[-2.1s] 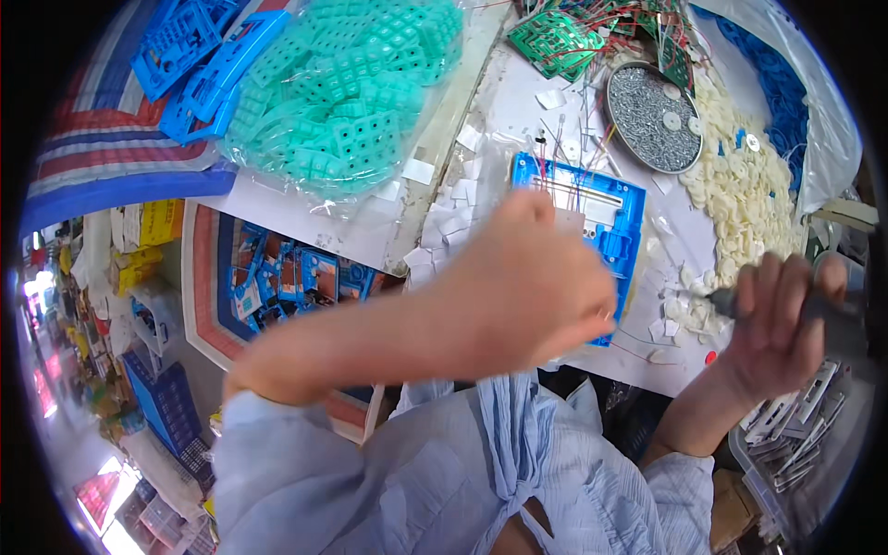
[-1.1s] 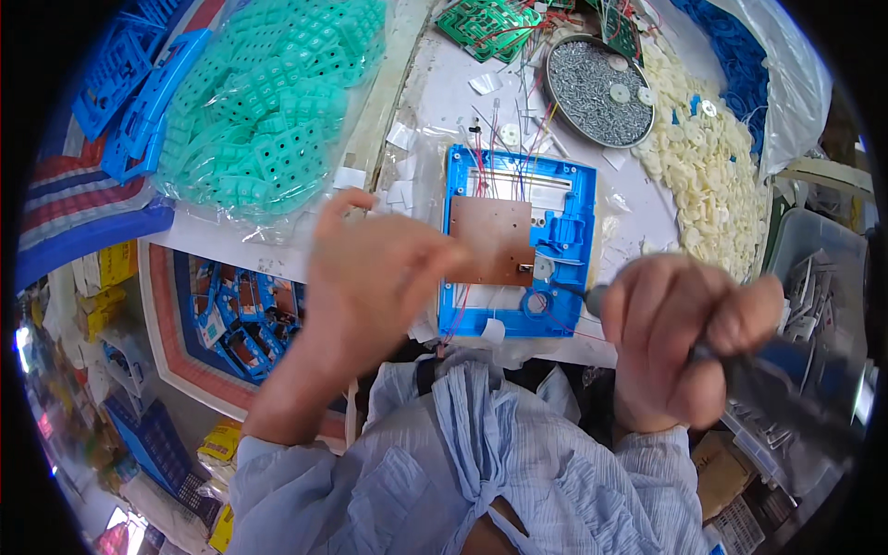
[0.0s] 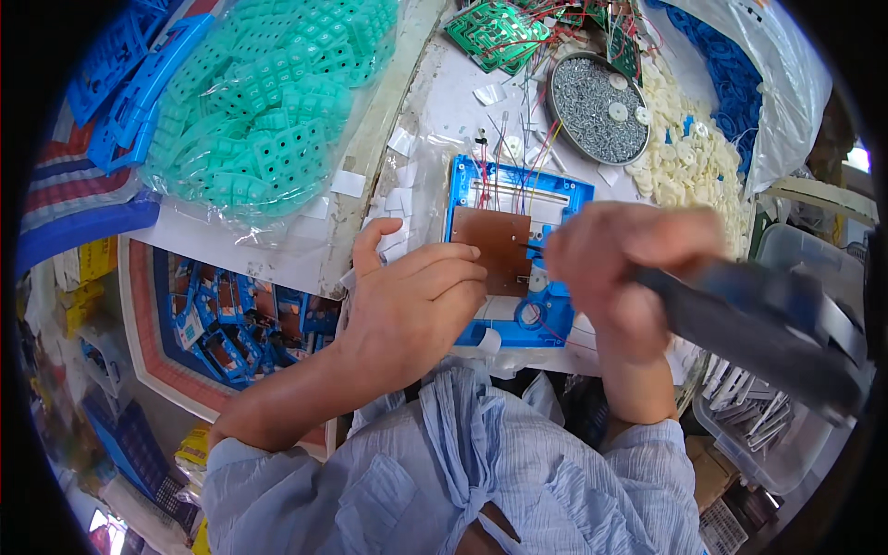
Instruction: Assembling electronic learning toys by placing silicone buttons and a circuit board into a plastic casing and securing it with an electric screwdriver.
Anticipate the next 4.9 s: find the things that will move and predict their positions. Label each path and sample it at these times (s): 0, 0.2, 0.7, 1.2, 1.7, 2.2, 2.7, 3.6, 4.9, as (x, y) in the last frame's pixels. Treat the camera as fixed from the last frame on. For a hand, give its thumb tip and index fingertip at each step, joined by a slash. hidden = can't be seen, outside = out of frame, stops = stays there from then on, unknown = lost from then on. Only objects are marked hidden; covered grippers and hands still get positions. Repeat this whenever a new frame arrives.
dark gray electric screwdriver: (728, 319) (735, 387) (753, 352) (705, 374) (682, 414) (724, 412) (699, 289) (770, 223) (770, 223)
small white-backed piece of tape: (490, 340) (490, 340) (490, 340) (490, 340) (490, 340) (490, 340) (490, 340) (490, 340) (490, 288)
pair of thin red wires: (453, 326) (453, 326) (453, 326) (453, 326) (453, 326) hidden hidden (430, 295) hidden
left hand: (469, 299)/(477, 292) (479, 299)/(488, 290) (575, 126)/(567, 116) (584, 92)/(581, 91) (490, 220)/(481, 215) (463, 306)/(469, 295) (460, 302)/(456, 281) (406, 299)/(396, 295) (469, 293)/(469, 286)
right hand: (602, 316)/(634, 246) (643, 448)/(671, 347) (684, 387)/(707, 303) (548, 386)/(578, 323) (494, 389)/(538, 343) (583, 471)/(621, 373) (463, 272)/(518, 217) (575, 362)/(632, 323) (504, 288)/(503, 277)

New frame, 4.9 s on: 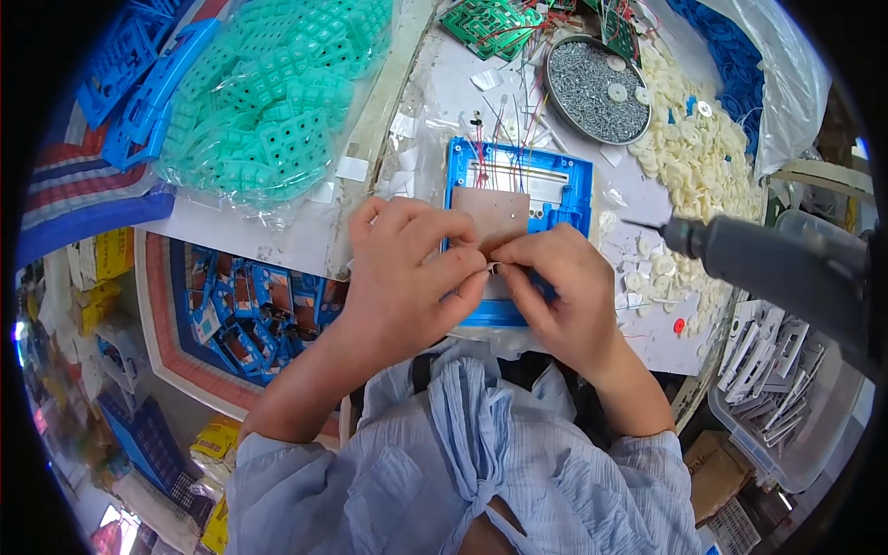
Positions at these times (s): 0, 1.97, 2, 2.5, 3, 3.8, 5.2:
small white-backed piece of tape: (493, 269) (481, 278) (481, 278) (497, 296) (486, 283) (475, 283) hidden
pair of thin red wires: hidden hidden hidden (497, 271) (491, 279) (482, 290) (414, 287)
left hand: (472, 275)/(471, 266) (453, 279)/(460, 275) (453, 279)/(460, 275) (476, 298)/(484, 290) (467, 277)/(473, 268) (472, 281)/(483, 265) (388, 295)/(395, 266)
right hand: (507, 269)/(505, 257) (504, 282)/(506, 273) (505, 282)/(507, 271) (513, 305)/(516, 288) (502, 323)/(502, 307) (511, 309)/(505, 297) (511, 327)/(465, 275)

